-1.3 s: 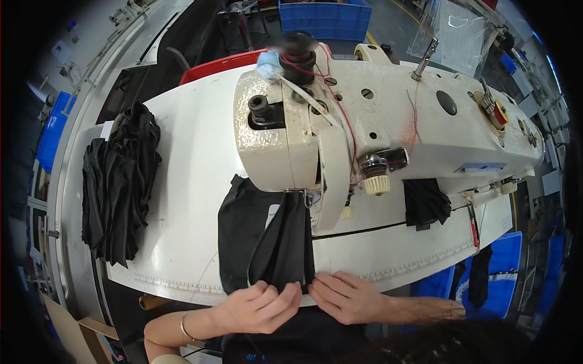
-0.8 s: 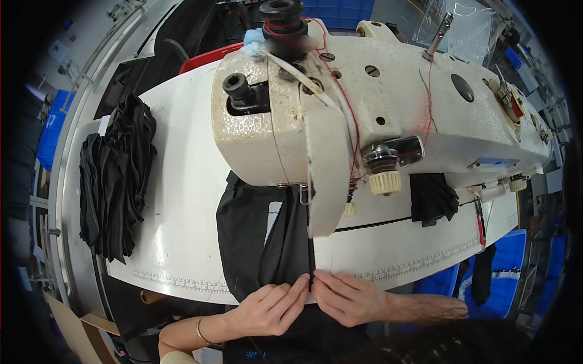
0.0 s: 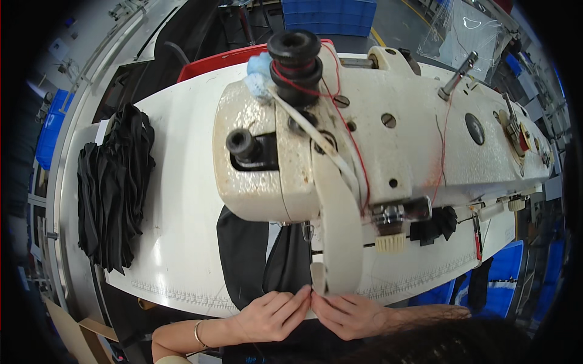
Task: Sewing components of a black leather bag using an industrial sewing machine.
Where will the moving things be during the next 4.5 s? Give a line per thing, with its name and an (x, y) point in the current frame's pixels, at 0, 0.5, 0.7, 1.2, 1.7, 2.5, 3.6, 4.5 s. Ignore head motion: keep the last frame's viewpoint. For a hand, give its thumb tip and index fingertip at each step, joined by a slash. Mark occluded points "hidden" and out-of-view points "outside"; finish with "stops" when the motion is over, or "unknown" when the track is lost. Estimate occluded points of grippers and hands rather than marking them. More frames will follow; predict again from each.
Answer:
black leather bag panel: (264, 255) (224, 187) (220, 183) hidden hidden (227, 173) (218, 150) (460, 300)
left hand: (292, 309)/(302, 296) (291, 250)/(303, 236) (280, 236)/(287, 215) (283, 256)/(297, 243) (283, 261)/(293, 244) (282, 248)/(300, 230) (250, 212)/(254, 202) (334, 320)/(347, 305)
right hand: (332, 316)/(323, 303) (323, 267)/(320, 254) (321, 261)/(317, 246) (329, 252)/(325, 245) (324, 257)/(325, 255) (330, 244)/(320, 236) (324, 250)/(321, 232) (457, 306)/(471, 288)

